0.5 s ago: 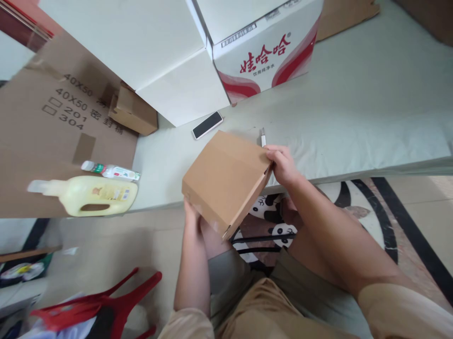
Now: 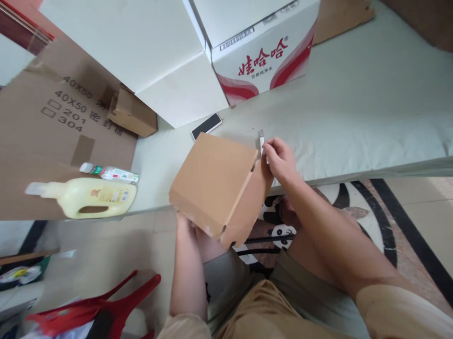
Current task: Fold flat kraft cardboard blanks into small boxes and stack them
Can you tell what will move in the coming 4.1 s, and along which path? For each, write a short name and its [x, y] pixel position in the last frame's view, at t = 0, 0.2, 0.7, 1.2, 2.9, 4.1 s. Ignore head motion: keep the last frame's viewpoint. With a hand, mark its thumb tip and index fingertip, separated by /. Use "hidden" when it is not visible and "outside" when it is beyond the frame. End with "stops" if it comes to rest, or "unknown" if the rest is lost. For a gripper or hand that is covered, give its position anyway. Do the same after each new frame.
kraft cardboard box: [218, 188] [224, 177] [233, 160] [221, 168] outside [269, 81]
right hand: [262, 146]/[264, 152] [261, 142]/[258, 143] [253, 153]/[249, 149] [253, 161]/[251, 160] [385, 2]/[362, 47] [259, 138]/[264, 135]

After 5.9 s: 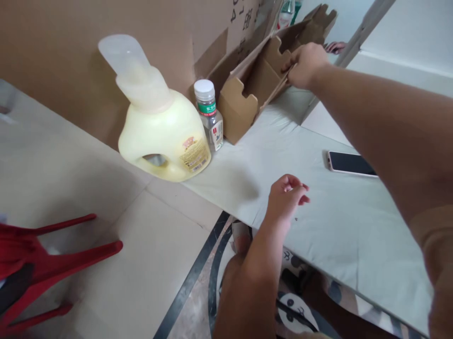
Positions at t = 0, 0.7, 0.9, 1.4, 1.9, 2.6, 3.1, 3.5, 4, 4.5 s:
kraft cardboard box: [297, 45] [354, 177] [350, 180] [342, 175] outside outside outside outside [448, 268] [443, 261]
left hand: [306, 189]/[300, 188] [368, 277]/[361, 283] [373, 277]/[365, 281] [395, 286]/[387, 288] [406, 297]/[394, 296] outside outside outside/[442, 230] outside [443, 306]/outside
right hand: [290, 74]/[288, 75] [381, 110]/[354, 115] [390, 150]/[385, 112] [417, 203]/[422, 196] outside outside outside outside outside outside

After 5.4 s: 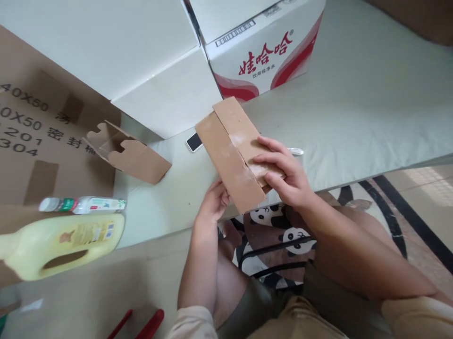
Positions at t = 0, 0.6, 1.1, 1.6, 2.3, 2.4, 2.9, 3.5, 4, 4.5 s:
kraft cardboard box: [235, 153] [235, 162] [236, 161] [238, 162] [229, 160] stops
white utility knife: [295, 152] [295, 152] [275, 145] [271, 156] [263, 179] [262, 181] [255, 180] [259, 184] [251, 179] [257, 186]
left hand: [230, 177]/[234, 175] [223, 188]/[233, 169] [222, 188]/[232, 169] [231, 192]/[239, 170] stops
right hand: [262, 176]/[247, 160] [269, 153]/[258, 147] [277, 152]/[276, 139] unknown

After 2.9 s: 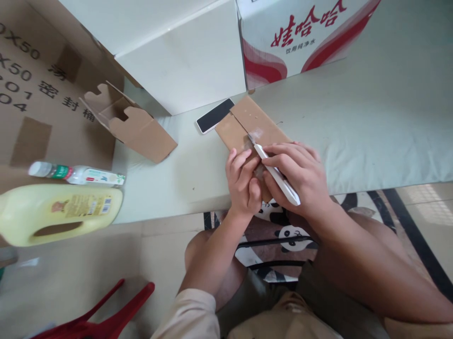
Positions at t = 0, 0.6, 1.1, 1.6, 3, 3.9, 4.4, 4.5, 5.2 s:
kraft cardboard box: [253, 143] [252, 143] [254, 141] [254, 142] [254, 144] [259, 148] [259, 148] [258, 149] [248, 151]
white utility knife: [275, 172] [283, 178] [276, 170] [282, 179] [289, 176] [368, 202] [321, 143] [307, 140] [312, 137]
left hand: [256, 181]/[263, 159] [254, 182]/[261, 159] [255, 180]/[262, 157] [255, 180]/[262, 159] [257, 180]/[262, 160] [254, 183]/[260, 161] [252, 182]/[257, 162] [251, 183]/[255, 163] [231, 183]/[239, 164]
right hand: [264, 172]/[261, 167] [267, 176]/[265, 171] [264, 168]/[260, 164] [268, 173]/[266, 173] [274, 174]/[270, 167] [377, 184]/[331, 190] [304, 144]/[307, 134] [293, 152]/[297, 134] [295, 145]/[289, 169]

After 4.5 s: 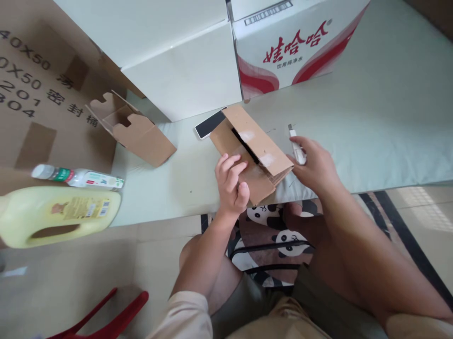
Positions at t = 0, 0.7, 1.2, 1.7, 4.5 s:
kraft cardboard box: [251, 153] [242, 155] [237, 143] [247, 143] [251, 164]
left hand: [244, 184]/[248, 166] [226, 184]/[234, 167] [212, 169]/[217, 162] [225, 175]/[226, 161] unknown
right hand: [285, 156]/[288, 141] [285, 150]/[281, 173] [282, 150]/[278, 165] unknown

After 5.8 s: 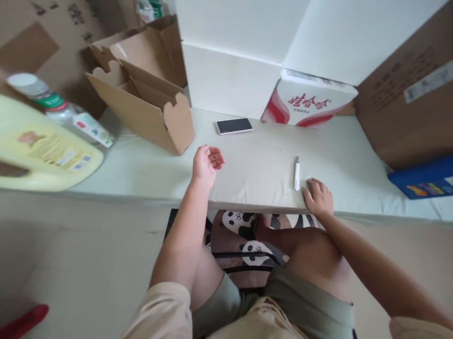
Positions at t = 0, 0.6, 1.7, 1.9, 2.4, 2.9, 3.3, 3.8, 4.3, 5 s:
kraft cardboard box: [145, 105] [145, 105] [252, 158] [251, 164] [248, 171] [248, 174] [238, 171] [225, 151] [248, 159] [228, 173]
left hand: [208, 143]/[216, 150] [155, 148]/[164, 161] [227, 143]/[224, 141] [239, 141]/[233, 138] [251, 147]/[252, 156] [268, 193]/[272, 160] [260, 183]/[257, 151] [234, 154]/[231, 158] [261, 168]/[253, 157] [254, 162]/[260, 155]
right hand: [305, 188]/[305, 181] [225, 161]/[220, 143] unknown

